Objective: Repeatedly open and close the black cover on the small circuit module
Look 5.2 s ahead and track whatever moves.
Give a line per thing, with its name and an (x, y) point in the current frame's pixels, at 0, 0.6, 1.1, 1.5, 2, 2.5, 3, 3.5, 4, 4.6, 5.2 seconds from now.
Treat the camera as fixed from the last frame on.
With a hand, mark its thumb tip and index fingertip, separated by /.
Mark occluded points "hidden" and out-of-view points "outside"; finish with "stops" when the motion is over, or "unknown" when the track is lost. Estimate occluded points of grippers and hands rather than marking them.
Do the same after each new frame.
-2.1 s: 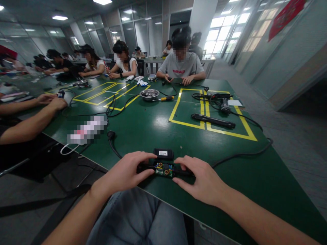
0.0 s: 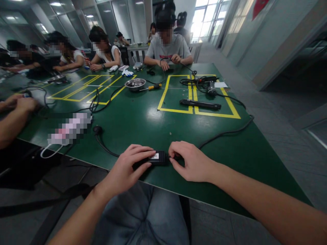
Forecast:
black plastic cover with white label: (155, 157) (154, 157) (153, 144) (154, 144) (154, 144) (154, 144) (155, 159) (155, 145) (153, 146) (153, 146) (150, 146)
left hand: (150, 162)/(158, 153) (148, 163)/(157, 157) (143, 152)/(146, 149) (143, 164)/(148, 155) (138, 163)/(143, 164) (149, 149)/(154, 147) (152, 165)/(162, 157) (152, 147)/(155, 143) (145, 168)/(149, 159) (139, 161)/(143, 164) (151, 152)/(156, 142)
right hand: (173, 160)/(173, 161) (173, 161)/(172, 161) (166, 164)/(162, 156) (166, 164)/(161, 155) (170, 159)/(168, 163) (170, 160)/(169, 162) (170, 159)/(169, 161) (169, 160)/(166, 159) (166, 165)/(162, 156) (172, 160)/(170, 163) (172, 160)/(170, 162)

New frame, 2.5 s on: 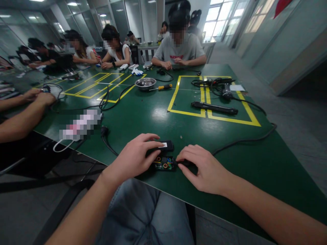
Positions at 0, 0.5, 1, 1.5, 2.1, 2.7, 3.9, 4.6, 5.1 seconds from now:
black plastic cover with white label: (163, 146) (164, 162) (163, 146) (162, 148) (162, 148) (159, 148) stops
left hand: (157, 151)/(163, 149) (160, 167)/(171, 161) (160, 149)/(163, 145) (152, 170)/(156, 160) (147, 162)/(151, 165) (159, 153)/(164, 143) (148, 163)/(152, 153) (146, 162)/(148, 164) (146, 158)/(151, 160)
right hand: (180, 164)/(178, 166) (179, 163)/(178, 165) (178, 164)/(175, 162) (174, 168)/(170, 159) (182, 164)/(179, 168) (182, 164)/(179, 166) (175, 169)/(171, 159) (180, 164)/(178, 168) (180, 165)/(181, 171)

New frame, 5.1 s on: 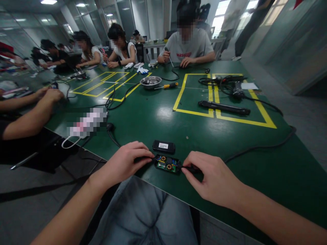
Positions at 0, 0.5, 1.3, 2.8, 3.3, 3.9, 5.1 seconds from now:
black plastic cover with white label: (164, 146) (163, 146) (169, 163) (167, 148) (167, 148) (167, 148) (162, 142)
left hand: (151, 158)/(156, 160) (162, 148)/(168, 142) (165, 166)/(174, 157) (156, 168)/(161, 160) (153, 160)/(155, 164) (153, 161)/(155, 165) (162, 150)/(164, 144)
right hand: (186, 167)/(186, 173) (185, 165)/(185, 170) (186, 164)/(185, 168) (180, 169)/(175, 162) (186, 165)/(181, 167) (185, 164)/(183, 168) (183, 164)/(184, 166)

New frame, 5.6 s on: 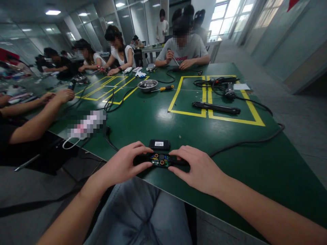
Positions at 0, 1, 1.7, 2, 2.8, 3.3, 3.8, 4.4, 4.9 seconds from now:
black plastic cover with white label: (160, 144) (160, 144) (160, 144) (160, 144) (160, 142) (164, 158) (161, 158) (162, 144) (160, 144)
left hand: (151, 162)/(154, 154) (149, 157)/(150, 159) (150, 143)/(151, 128) (145, 143)/(143, 125) (157, 147)/(163, 138) (156, 161)/(167, 154) (154, 162)/(165, 157) (157, 147)/(164, 143) (153, 164)/(156, 154)
right hand: (171, 166)/(168, 158) (177, 162)/(174, 165) (176, 161)/(173, 164) (176, 160)/(173, 162) (175, 161)/(173, 164) (177, 164)/(176, 164) (176, 163)/(176, 164) (176, 164)/(175, 164) (171, 168)/(168, 159)

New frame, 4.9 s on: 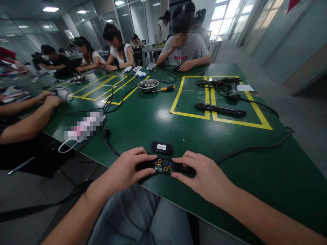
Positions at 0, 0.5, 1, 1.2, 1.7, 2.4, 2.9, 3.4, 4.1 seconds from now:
black plastic cover with white label: (162, 148) (162, 148) (166, 162) (166, 165) (164, 146) (164, 148) (165, 147) (166, 165) (163, 150)
small black circuit module with power cord: (163, 166) (164, 167) (167, 170) (167, 172) (165, 166) (165, 167) (165, 167) (167, 172) (163, 166)
left hand: (155, 169)/(158, 158) (151, 162)/(153, 166) (158, 164)/(169, 157) (157, 170)/(172, 165) (158, 152)/(161, 147) (153, 168)/(158, 161) (162, 152)/(168, 145) (160, 169)/(173, 165) (153, 165)/(157, 157)
right hand: (174, 172)/(170, 163) (182, 167)/(180, 173) (181, 168)/(180, 171) (181, 168)/(181, 172) (181, 168)/(179, 169) (179, 171)/(175, 165) (181, 167)/(181, 171) (181, 169)/(182, 172) (175, 172)/(171, 163)

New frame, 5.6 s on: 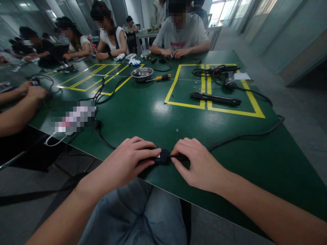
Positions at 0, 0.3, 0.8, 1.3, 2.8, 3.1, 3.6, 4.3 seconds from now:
black plastic cover with white label: (158, 156) (157, 140) (157, 141) (157, 141) (158, 153) (158, 141) stops
small black circuit module with power cord: (159, 162) (158, 157) (157, 157) (157, 157) (159, 159) (158, 155) (157, 155) (158, 158)
left hand: (155, 161)/(164, 155) (153, 145)/(156, 142) (145, 161)/(151, 151) (142, 154)/(145, 157) (155, 155)/(162, 151) (154, 143)/(157, 142) (148, 159)/(152, 150) (157, 143)/(164, 139)
right hand: (174, 158)/(174, 161) (173, 158)/(172, 159) (168, 160)/(166, 154) (175, 158)/(174, 161) (174, 157)/(174, 160) (173, 157)/(171, 156) (168, 161)/(166, 152) (173, 158)/(172, 160)

